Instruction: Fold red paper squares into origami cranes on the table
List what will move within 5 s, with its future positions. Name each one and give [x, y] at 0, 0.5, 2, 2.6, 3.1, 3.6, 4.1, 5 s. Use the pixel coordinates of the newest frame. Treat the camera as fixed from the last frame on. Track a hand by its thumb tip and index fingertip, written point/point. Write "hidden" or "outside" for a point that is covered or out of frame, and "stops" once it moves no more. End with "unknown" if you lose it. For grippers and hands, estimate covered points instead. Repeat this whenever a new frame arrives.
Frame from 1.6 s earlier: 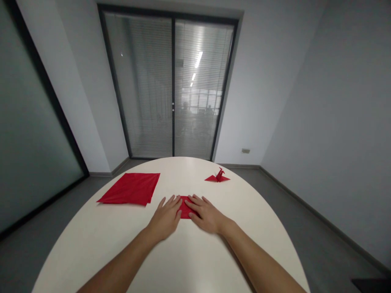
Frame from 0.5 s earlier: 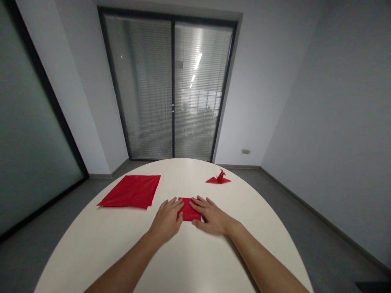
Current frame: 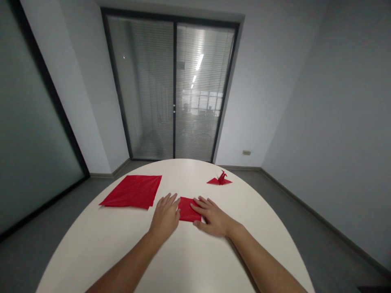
left hand: [177, 208]/[182, 199] [179, 213]/[185, 203] [182, 210]/[185, 207] [181, 206]/[184, 209] [185, 212]/[191, 211] [189, 217]/[193, 218] [186, 218]/[195, 209] [186, 223]/[191, 208]
right hand: [195, 225]/[190, 204] [196, 227]/[191, 207] [197, 213]/[192, 205] [197, 205]/[194, 202] [202, 203]/[198, 198] [201, 205]/[197, 201] [195, 219]/[191, 199] [202, 208]/[193, 209]

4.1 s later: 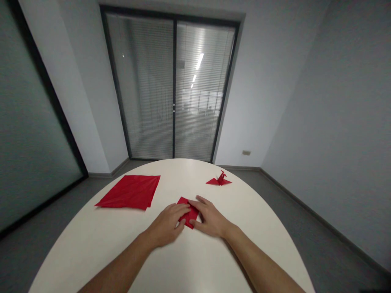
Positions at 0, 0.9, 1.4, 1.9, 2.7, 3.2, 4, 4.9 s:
left hand: [182, 221]/[192, 212] [182, 226]/[188, 211] [182, 224]/[189, 209] [183, 214]/[188, 211] [184, 213]/[187, 211] [178, 211]/[187, 204] [182, 213]/[188, 211] [182, 217]/[188, 208]
right hand: [192, 223]/[188, 201] [199, 211]/[190, 212] [193, 215]/[189, 214] [192, 217]/[189, 214] [194, 211]/[193, 214] [196, 209]/[189, 209] [195, 218]/[188, 217] [196, 227]/[183, 223]

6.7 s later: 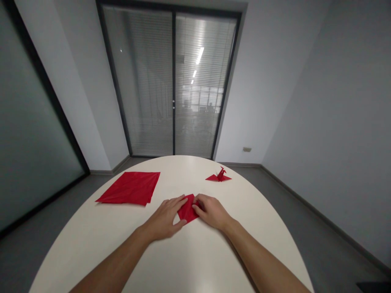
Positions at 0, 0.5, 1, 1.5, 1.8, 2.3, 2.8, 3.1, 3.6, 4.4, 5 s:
left hand: [185, 221]/[189, 199] [183, 215]/[186, 195] [183, 211]/[184, 190] [180, 215]/[182, 190] [178, 210]/[181, 192] [182, 205]/[181, 209] [179, 204]/[179, 206] [180, 205]/[180, 206] [179, 203]/[179, 201] [180, 205]/[181, 202] [178, 203]/[177, 204]
right hand: [196, 207]/[195, 206] [198, 210]/[195, 214] [202, 212]/[198, 214] [202, 212]/[200, 213] [202, 211]/[200, 213] [201, 208]/[199, 209] [198, 203]/[199, 204] [197, 203]/[198, 204] [199, 208]/[194, 200] [198, 200]/[199, 200] [197, 205]/[195, 205]

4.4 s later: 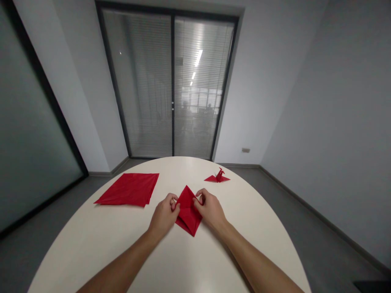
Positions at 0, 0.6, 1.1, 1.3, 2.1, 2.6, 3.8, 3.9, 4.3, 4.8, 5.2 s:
left hand: [177, 204]/[178, 201] [176, 202]/[175, 204] [178, 199]/[177, 197] [178, 201]/[179, 197] [183, 217]/[190, 199] [183, 219]/[192, 206] [182, 215]/[190, 203] [183, 216]/[190, 202] [184, 217]/[191, 203] stops
right hand: [195, 199]/[196, 199] [194, 204]/[192, 204] [193, 200]/[190, 197] [193, 206]/[190, 193] [202, 194]/[197, 192] [205, 195]/[202, 199] [200, 199]/[198, 197] [199, 200]/[196, 198] [197, 201]/[195, 201] [202, 204]/[192, 201] [191, 213]/[189, 198]

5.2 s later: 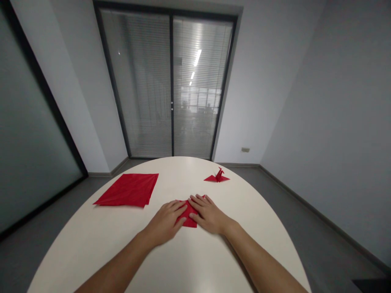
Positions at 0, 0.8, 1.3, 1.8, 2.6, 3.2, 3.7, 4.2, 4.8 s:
folded red origami paper: [189, 212] [188, 211] [188, 210] [188, 208] [186, 204] [186, 199] [189, 201] [186, 207] [186, 204]
left hand: [184, 218]/[190, 207] [185, 223]/[190, 208] [184, 222]/[186, 206] [182, 221]/[189, 212] [176, 207]/[179, 204] [169, 201]/[173, 200] [177, 203]/[176, 199] [173, 208]/[174, 199] [179, 215]/[185, 207]
right hand: [190, 215]/[188, 199] [192, 213]/[194, 197] [188, 226]/[188, 201] [190, 221]/[188, 202] [196, 205]/[193, 203] [198, 202]/[195, 197] [200, 194]/[206, 181] unknown

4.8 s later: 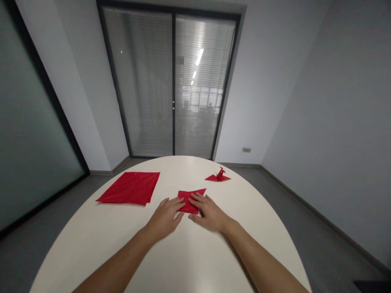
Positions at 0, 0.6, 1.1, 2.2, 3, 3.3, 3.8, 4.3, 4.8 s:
folded red origami paper: [189, 202] [188, 201] [188, 201] [183, 203] [182, 204] [181, 204] [183, 202] [182, 201] [179, 201]
left hand: [181, 212]/[187, 205] [180, 208]/[183, 210] [179, 207]/[183, 206] [180, 218]/[191, 210] [183, 216]/[187, 206] [183, 218]/[186, 205] [180, 202]/[185, 201] [176, 204]/[183, 196] [174, 205]/[180, 206]
right hand: [190, 217]/[189, 199] [194, 217]/[190, 204] [195, 204]/[195, 206] [191, 214]/[186, 200] [191, 215]/[187, 212] [192, 211]/[189, 212] [195, 206]/[191, 205] [195, 206]/[187, 205] [190, 212]/[181, 203]

